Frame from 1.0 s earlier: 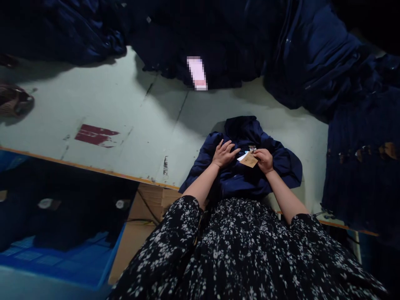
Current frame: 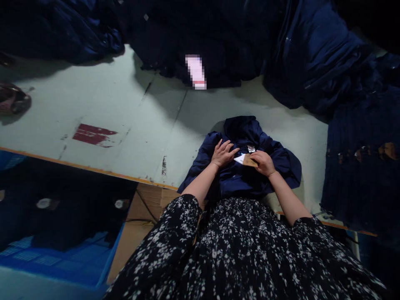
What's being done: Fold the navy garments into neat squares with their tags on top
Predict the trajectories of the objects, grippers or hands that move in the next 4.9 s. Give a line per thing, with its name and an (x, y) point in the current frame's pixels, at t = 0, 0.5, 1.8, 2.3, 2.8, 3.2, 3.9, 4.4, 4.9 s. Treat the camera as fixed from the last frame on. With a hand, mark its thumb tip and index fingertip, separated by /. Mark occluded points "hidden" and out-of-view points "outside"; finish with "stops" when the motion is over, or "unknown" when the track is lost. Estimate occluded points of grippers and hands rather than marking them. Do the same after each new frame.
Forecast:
navy hooded jacket with hang tags: (242, 165) (246, 162) (251, 136) (250, 136) (250, 142) (245, 142) (240, 155) (239, 154) (245, 154)
left hand: (232, 154)/(239, 150) (231, 150)/(226, 130) (214, 146)/(221, 146) (230, 150)/(232, 147) (227, 186)/(231, 182) (228, 163)/(220, 142) (211, 154)/(207, 153) (208, 109)/(209, 98) (198, 124)/(200, 126)
right hand: (252, 162)/(248, 161) (268, 165)/(279, 142) (297, 159)/(283, 148) (279, 150)/(275, 147) (272, 182)/(269, 175) (276, 167)/(283, 152) (295, 160)/(297, 165) (290, 120)/(287, 116) (293, 127)/(290, 126)

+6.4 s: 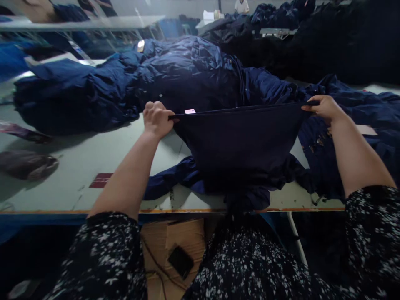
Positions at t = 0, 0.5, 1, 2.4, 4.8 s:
navy hooded jacket with hang tags: (239, 152) (240, 158) (240, 161) (240, 158) hidden
right hand: (299, 108)/(302, 105) (293, 107)/(293, 107) (276, 109)/(276, 108) (255, 167)/(252, 159) (285, 162)/(283, 163)

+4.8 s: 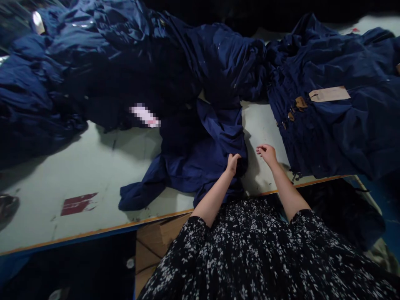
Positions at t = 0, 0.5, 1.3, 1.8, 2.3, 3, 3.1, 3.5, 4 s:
navy hooded jacket with hang tags: hidden (205, 151) (204, 150) (208, 153) (205, 152) (201, 152) (200, 150) (205, 143) (205, 142)
right hand: (257, 148)/(256, 148) (255, 150)/(253, 149) (253, 156)/(250, 153) (262, 161)/(262, 159) (261, 156)/(263, 155) (258, 153)/(259, 152) (258, 151)/(258, 152) (268, 152)/(268, 151) (262, 159)/(267, 153)

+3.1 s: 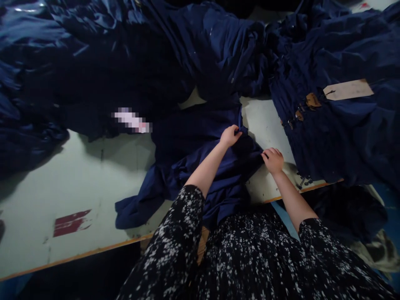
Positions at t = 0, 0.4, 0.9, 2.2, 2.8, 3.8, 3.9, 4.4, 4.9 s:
navy hooded jacket with hang tags: (199, 157) (204, 147) (203, 147) (210, 160) (209, 158) (208, 164) (205, 165) (216, 157) (211, 161)
left hand: (240, 134)/(238, 133) (248, 124)/(242, 128) (247, 123)/(245, 125) (181, 163)/(175, 157) (212, 166)/(205, 152) (106, 211)/(120, 205) (80, 210)/(98, 203) (159, 183)/(161, 174) (164, 197)/(170, 191)
right hand: (263, 154)/(263, 154) (273, 154)/(273, 152) (267, 161)/(271, 154) (275, 156)/(270, 152) (240, 155)/(237, 144) (217, 169)/(217, 167) (218, 170)/(218, 170) (253, 157)/(254, 157) (241, 139)/(242, 135)

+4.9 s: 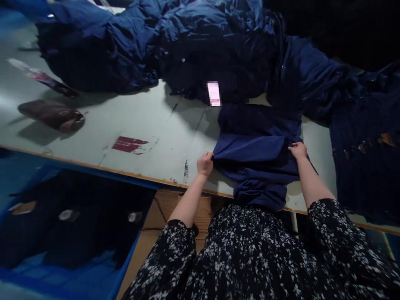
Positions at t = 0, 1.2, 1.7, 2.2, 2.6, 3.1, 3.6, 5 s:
navy hooded jacket with hang tags: (258, 150) (255, 149) (253, 149) (254, 149) (263, 157) (265, 158) (271, 148) (266, 148)
left hand: (209, 160)/(214, 158) (243, 149)/(244, 141) (246, 155)/(247, 143) (215, 151)/(213, 146) (230, 176)/(234, 170) (242, 199)/(254, 198) (243, 154)/(246, 160) (252, 173)/(249, 163)
right hand: (289, 145)/(291, 143) (272, 152)/(271, 144) (267, 155)/(267, 146) (306, 166)/(309, 164) (305, 178)/(303, 170) (293, 217)/(277, 208) (295, 163)/(293, 163) (285, 191)/(281, 189)

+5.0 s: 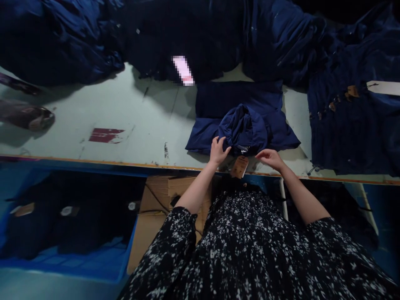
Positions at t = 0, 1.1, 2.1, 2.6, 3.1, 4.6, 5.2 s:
left hand: (229, 148)/(226, 139) (237, 151)/(239, 151) (241, 145)/(244, 146) (244, 149)/(243, 145) (241, 148)/(243, 150) (230, 120)/(233, 122) (216, 128)/(220, 127)
right hand: (259, 159)/(256, 158) (246, 151)/(245, 149) (249, 150)/(246, 145) (250, 146)/(246, 145) (270, 141)/(267, 140) (259, 120)/(260, 120) (270, 129)/(265, 124)

